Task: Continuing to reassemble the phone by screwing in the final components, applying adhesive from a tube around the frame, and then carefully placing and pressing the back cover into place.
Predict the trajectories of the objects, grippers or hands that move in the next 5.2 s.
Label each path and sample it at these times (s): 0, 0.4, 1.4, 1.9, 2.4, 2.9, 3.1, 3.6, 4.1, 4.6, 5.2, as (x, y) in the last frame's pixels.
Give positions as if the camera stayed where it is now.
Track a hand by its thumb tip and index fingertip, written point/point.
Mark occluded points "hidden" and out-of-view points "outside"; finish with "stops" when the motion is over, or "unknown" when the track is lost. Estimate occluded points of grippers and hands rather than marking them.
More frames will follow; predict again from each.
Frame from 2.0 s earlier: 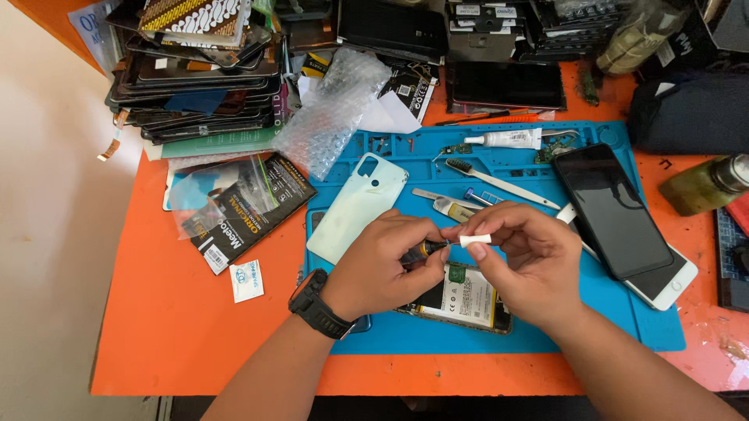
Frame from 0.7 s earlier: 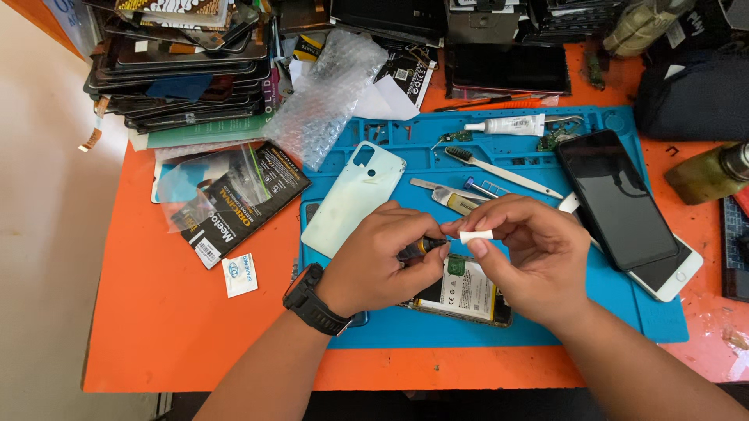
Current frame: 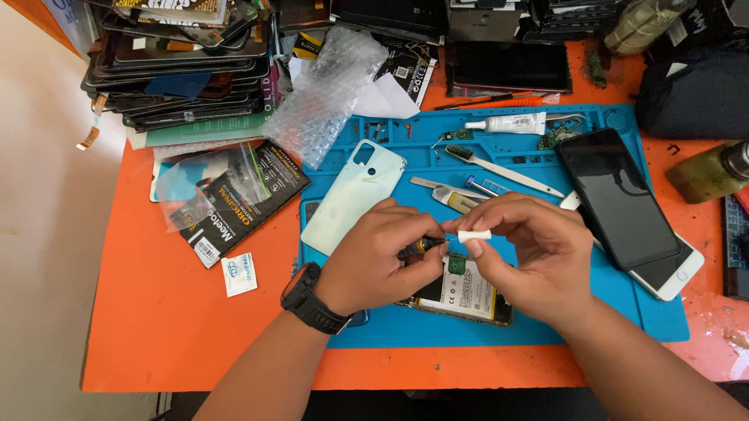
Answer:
small yellow adhesive tube: (418, 248) (421, 253) hidden hidden (406, 198) (397, 197) stops
white tube cap with pin: (474, 236) (470, 242) hidden hidden hidden hidden hidden hidden (538, 280) stops
Oppo smartphone body with white battery: (454, 291) (454, 291) (454, 291) (454, 291) (454, 291) (448, 304) (447, 311) (485, 192) (461, 211) (434, 207) (413, 190)
metal tweezers: (452, 191) (452, 191) (452, 191) (452, 191) (452, 191) (452, 191) (452, 191) hidden hidden hidden (601, 180)
left hand: (443, 244)/(443, 246) (439, 246)/(436, 249) (426, 248)/(451, 201) (416, 240)/(445, 198) (395, 224)/(409, 173) (393, 185)/(397, 171) (395, 181)/(393, 169) (413, 192)/(422, 159) (419, 216)/(427, 175) (435, 225)/(432, 155) (434, 227)/(409, 143)
right hand: (467, 241)/(476, 233) (468, 247)/(468, 236) (439, 249)/(452, 266) (432, 252)/(444, 261) (440, 287)/(440, 230) (441, 297)/(448, 267) (444, 280)/(438, 276) (476, 182)/(478, 166) (505, 175)/(487, 193) (489, 202)/(490, 193) (551, 166)/(584, 160)

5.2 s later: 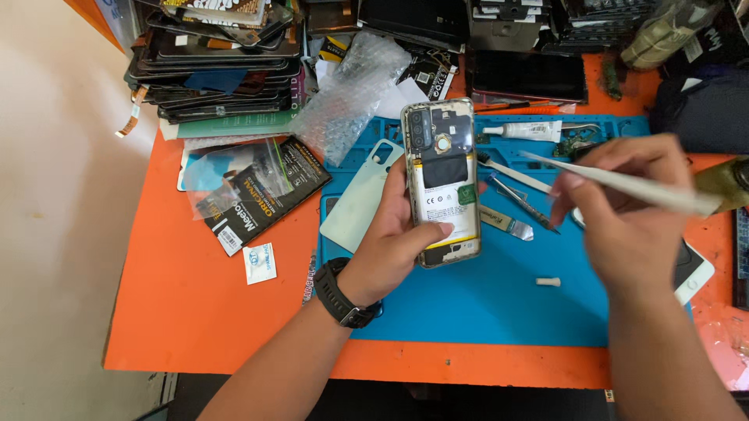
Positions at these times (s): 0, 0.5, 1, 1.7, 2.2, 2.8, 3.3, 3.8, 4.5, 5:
Oppo smartphone body with white battery: (442, 184) (428, 177) (421, 172) (440, 173) (450, 178) (459, 182) (465, 187) (481, 207) (431, 170) (463, 197)
metal tweezers: (620, 182) (547, 194) (495, 204) (458, 221) (461, 217) (463, 220) (467, 213) (491, 210) (503, 238) (511, 258)
left hand: (453, 224)/(431, 144) (444, 222)/(412, 139) (435, 213)/(407, 139) (449, 216)/(428, 145) (455, 222)/(439, 153) (460, 224)/(448, 155) (457, 223)/(457, 159) (470, 215)/(487, 187) (398, 171)/(422, 141) (426, 184)/(445, 158)
right hand: (568, 171)/(601, 166) (603, 237)/(518, 149) (509, 209)/(489, 195) (451, 235)/(452, 230) (454, 235)/(458, 230) (455, 235)/(458, 228) (467, 230)/(473, 213) (490, 204)/(499, 202) (546, 208)/(537, 207) (496, 198)/(483, 183)

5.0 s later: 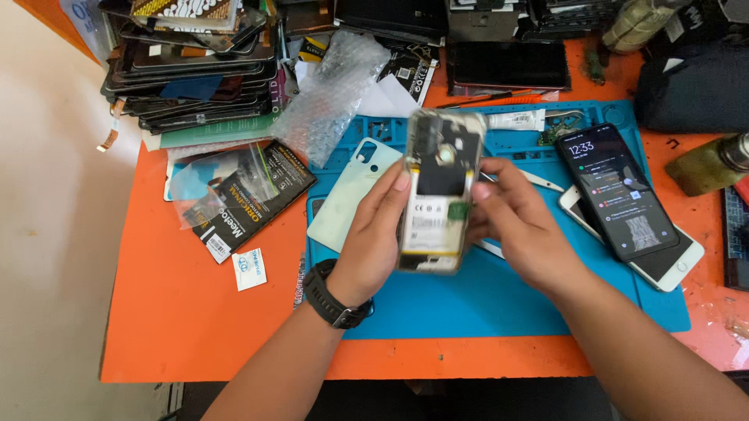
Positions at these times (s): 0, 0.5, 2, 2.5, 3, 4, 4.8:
Oppo smartphone body with white battery: (441, 192) (460, 199) (473, 193) (479, 189) (485, 184) (458, 181) (335, 134)
pale mint phone back cover: (350, 194) (350, 194) (350, 194) (350, 194) (350, 194) (350, 194) (361, 233)
left hand: (406, 180)/(426, 153) (414, 178)/(420, 173) (434, 225)/(419, 235) (425, 212)/(427, 213) (416, 222)/(427, 232) (383, 167)/(410, 154) (247, 154)/(314, 93)
right hand: (479, 190)/(466, 176) (490, 189)/(470, 167) (498, 179)/(478, 156) (505, 175)/(485, 156) (509, 171)/(491, 150) (483, 173)/(471, 150) (387, 191)/(392, 147)

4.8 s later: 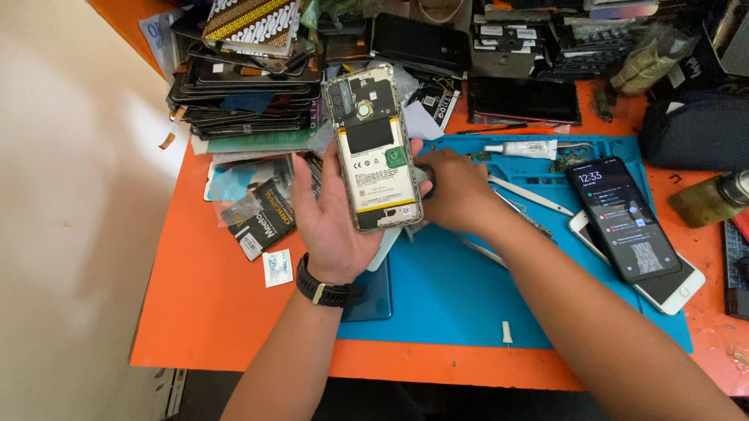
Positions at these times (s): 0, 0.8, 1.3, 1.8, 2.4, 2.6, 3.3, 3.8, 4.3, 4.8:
Oppo smartphone body with white battery: (373, 149) (446, 197) (448, 202) (462, 209) (487, 221) (488, 222) (470, 205) (476, 211) (470, 205) (461, 201)
pale mint phone back cover: (387, 239) (522, 203) (528, 191) (471, 199) (493, 213) (496, 213) (477, 196) (481, 204) (478, 197) (470, 194)
left hand: (299, 160)/(357, 113) (409, 186)/(443, 167) (410, 190)/(440, 168) (452, 222)/(450, 167) (467, 225)/(472, 177) (466, 225)/(473, 179) (445, 202)/(450, 166) (448, 209)/(455, 173) (440, 201)/(448, 163) (431, 197)/(436, 163)
right hand: (407, 205)/(413, 166) (521, 169)/(530, 140) (500, 186)/(528, 139) (452, 193)/(483, 144) (508, 165)/(491, 171) (511, 170)/(495, 159) (480, 187)/(483, 165) (533, 163)/(533, 167) (507, 192)/(494, 188) (502, 181)/(511, 206)

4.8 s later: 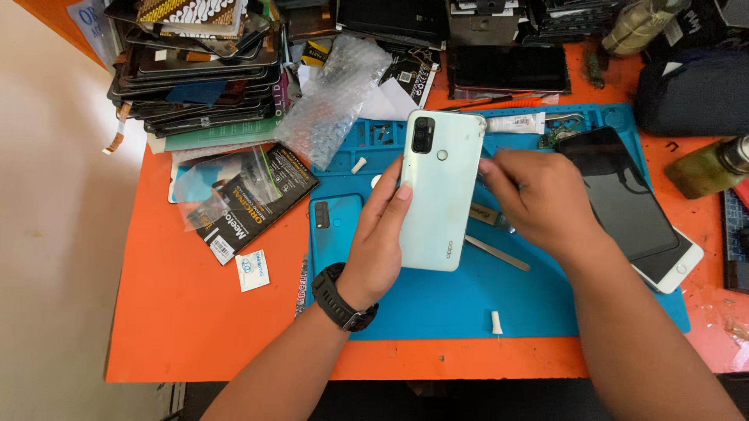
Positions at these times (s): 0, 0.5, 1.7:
Oppo smartphone body with white battery: (440, 191) (458, 203) (447, 228)
pale mint phone back cover: (440, 191) (458, 203) (447, 228)
left hand: (406, 189)/(412, 149) (429, 199)/(441, 162) (425, 191)/(452, 197)
right hand: (486, 164)/(497, 191) (508, 145)/(487, 146) (480, 170)/(458, 183)

